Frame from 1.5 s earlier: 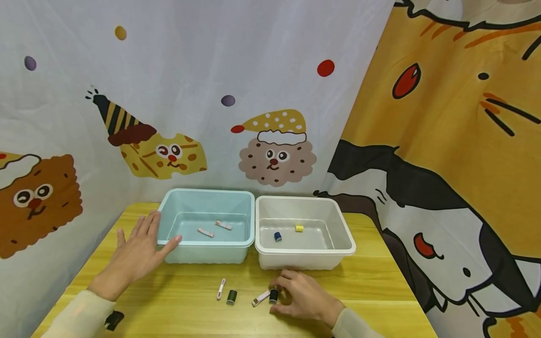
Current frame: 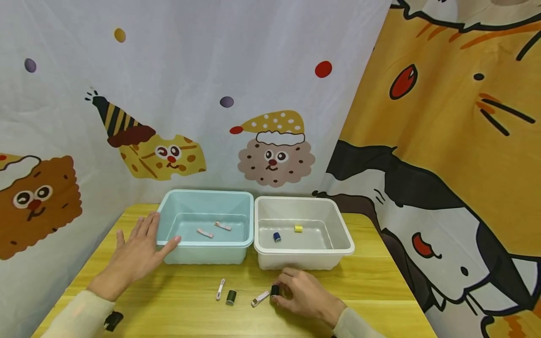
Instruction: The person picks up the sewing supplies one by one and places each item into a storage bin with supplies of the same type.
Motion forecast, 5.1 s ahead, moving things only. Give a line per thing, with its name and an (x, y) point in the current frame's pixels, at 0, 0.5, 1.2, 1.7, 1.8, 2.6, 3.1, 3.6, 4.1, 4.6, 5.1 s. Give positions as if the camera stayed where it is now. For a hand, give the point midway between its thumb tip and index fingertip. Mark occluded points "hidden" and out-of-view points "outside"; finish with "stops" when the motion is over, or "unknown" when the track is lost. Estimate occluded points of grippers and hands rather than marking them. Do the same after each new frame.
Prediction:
black thread spool: (275, 291) (274, 289) (272, 286) (270, 284) (271, 283) (271, 276) (272, 266) (276, 254) (277, 238) (274, 224) (272, 218)
right hand: (275, 296) (274, 294) (272, 291) (271, 289) (271, 288) (271, 280) (273, 270) (276, 257) (277, 241) (274, 227) (272, 222)

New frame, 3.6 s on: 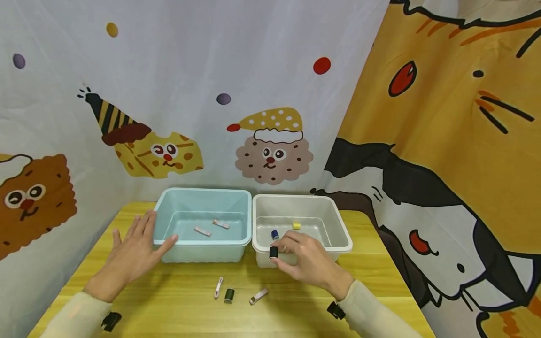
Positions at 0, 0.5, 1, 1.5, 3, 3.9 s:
black thread spool: (274, 253) (275, 237) (272, 223) (270, 217) (266, 204) (266, 215)
right hand: (274, 256) (275, 240) (272, 225) (270, 220) (266, 207) (267, 206)

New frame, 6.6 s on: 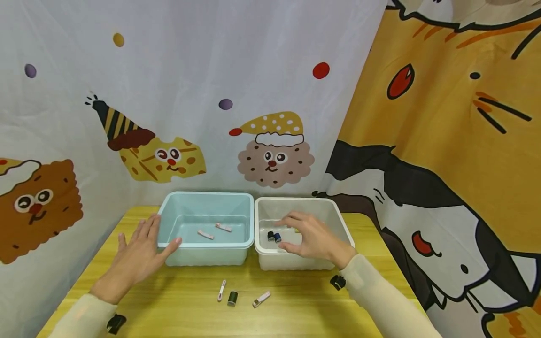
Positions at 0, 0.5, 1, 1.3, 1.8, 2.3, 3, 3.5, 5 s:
right hand: (278, 237) (273, 252) (270, 262) (268, 268) (264, 280) (262, 291) (260, 297) (259, 302) (261, 302)

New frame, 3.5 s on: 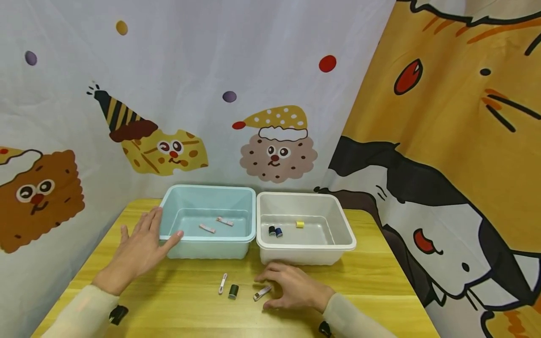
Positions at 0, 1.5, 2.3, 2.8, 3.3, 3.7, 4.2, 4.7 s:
small pink thread snips: (262, 293) (262, 293) (262, 294) (262, 292) (263, 287) (263, 284) (261, 284) (260, 281)

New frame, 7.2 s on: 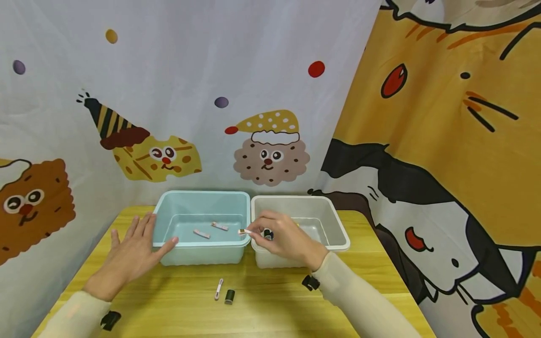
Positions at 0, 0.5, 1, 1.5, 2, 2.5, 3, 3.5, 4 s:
small pink thread snips: (247, 232) (240, 220) (235, 214) (227, 208) (222, 204) (214, 199) (209, 197) stops
right hand: (250, 236) (244, 224) (238, 218) (230, 211) (225, 207) (216, 202) (211, 200) stops

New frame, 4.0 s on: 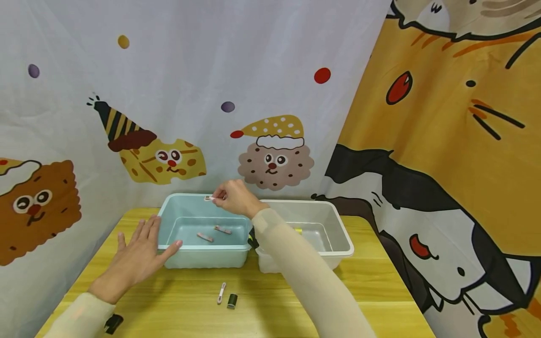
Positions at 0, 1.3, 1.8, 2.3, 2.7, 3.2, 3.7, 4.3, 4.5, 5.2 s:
small pink thread snips: (212, 199) (212, 231) stops
right hand: (213, 201) (212, 199) (213, 202) (217, 207) (220, 212) (222, 221) (227, 232) (229, 248) (229, 253) (230, 274)

